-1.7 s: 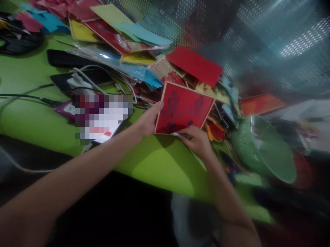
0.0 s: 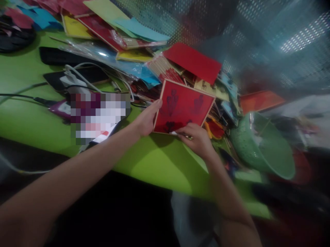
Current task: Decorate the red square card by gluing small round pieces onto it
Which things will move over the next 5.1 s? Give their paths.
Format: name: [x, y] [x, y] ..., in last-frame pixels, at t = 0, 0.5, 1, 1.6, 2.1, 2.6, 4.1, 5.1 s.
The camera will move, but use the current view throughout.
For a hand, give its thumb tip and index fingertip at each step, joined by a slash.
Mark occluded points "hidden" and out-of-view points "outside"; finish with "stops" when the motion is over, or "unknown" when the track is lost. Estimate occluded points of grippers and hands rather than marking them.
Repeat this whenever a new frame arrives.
red square card: [184, 108] [184, 108] [184, 108] [184, 109] [184, 109] [183, 116] [171, 146] [171, 146]
white marker pen: [181, 134] [182, 135] [182, 135] [183, 135] [210, 123] [240, 117] [219, 112] [218, 126]
left hand: [164, 99]/[172, 96] [164, 100]/[171, 96] [164, 99]/[172, 96] [165, 99]/[174, 97] [164, 97]/[174, 99] [162, 103]/[171, 106] [136, 161]/[146, 150] [134, 165]/[142, 154]
right hand: [179, 134]/[175, 133] [180, 134]/[176, 133] [179, 134]/[175, 133] [180, 134]/[176, 133] [209, 124]/[209, 118] [242, 118]/[241, 112] [219, 119]/[216, 113] [215, 129]/[217, 123]

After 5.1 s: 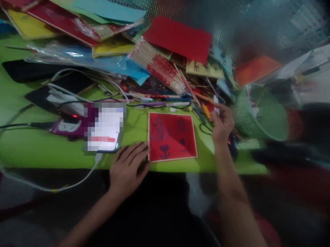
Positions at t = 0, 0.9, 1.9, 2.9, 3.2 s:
white marker pen: [217, 108] [214, 113] [210, 119] [192, 131] [191, 131]
white marker cap: hidden hidden [147, 101] [177, 123] [181, 128]
left hand: [147, 161]/[151, 150] [143, 119]/[147, 115] [148, 110]/[150, 107] [183, 123]/[180, 121] [183, 126]/[180, 124]
right hand: [214, 112]/[215, 105] [213, 116]/[218, 106] [210, 125]/[210, 114] [193, 132]/[188, 126] [193, 132]/[188, 131]

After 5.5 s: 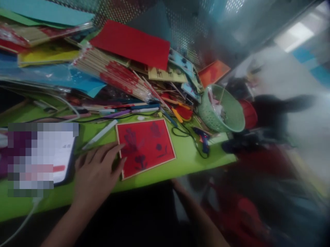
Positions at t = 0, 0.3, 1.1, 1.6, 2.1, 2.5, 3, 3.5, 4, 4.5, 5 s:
small yellow round piece: [160, 115] [160, 115] [160, 115] [160, 116] [166, 112] [155, 123] [142, 134] [137, 147] [135, 152] stops
left hand: [122, 158]/[124, 146] [120, 158]/[123, 145] [123, 157]/[126, 145] [122, 146]/[128, 137] [123, 143]/[127, 133] [148, 127]/[150, 120] [145, 133]/[146, 123] [115, 116]/[114, 108] [115, 117]/[112, 109] stops

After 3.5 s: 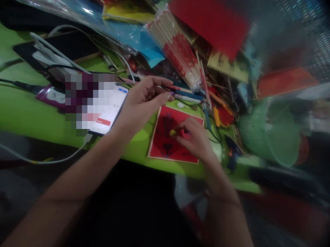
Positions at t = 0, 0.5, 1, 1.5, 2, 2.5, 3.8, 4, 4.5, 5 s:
small yellow round piece: [173, 132] [167, 135] stops
left hand: [172, 93]/[171, 84] [173, 94]/[171, 85] [169, 94]/[171, 84] [168, 95]/[170, 84] [170, 94]/[170, 84] [170, 94]/[170, 84] [172, 94]/[171, 85] [170, 95]/[170, 85] [170, 95]/[170, 87] [177, 106]/[179, 100]
right hand: [175, 135]/[176, 132] [168, 138]/[170, 133] [168, 137]/[169, 134] [173, 137]/[166, 133] [172, 138]/[167, 131] [169, 140]/[170, 135] [170, 136]/[168, 132] [168, 137]/[168, 133] [184, 108]/[181, 106] [185, 105]/[184, 103]

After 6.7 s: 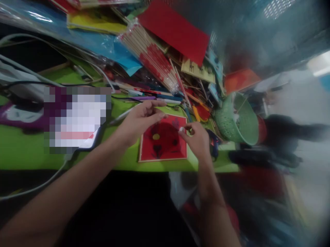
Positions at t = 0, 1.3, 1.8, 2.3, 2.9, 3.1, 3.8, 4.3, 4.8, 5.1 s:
small white round piece: [182, 130] [178, 132] [178, 131] [178, 131] [178, 132] [178, 131] [171, 124] [155, 104] stops
left hand: [166, 115]/[165, 104] [165, 115]/[164, 104] [163, 114]/[163, 103] [153, 107]/[157, 98] [163, 112]/[162, 106] [164, 113]/[163, 107] [174, 124]/[171, 119] [156, 105]/[155, 98] [158, 105]/[153, 99] [158, 103]/[155, 95]
right hand: [180, 130]/[184, 129] [180, 133]/[178, 131] [187, 133]/[185, 132] [198, 133]/[196, 131] [180, 134]/[180, 129] [179, 134]/[178, 130] [173, 129]/[173, 121] [224, 126]/[225, 123] [210, 122]/[210, 119] [196, 123]/[194, 123]

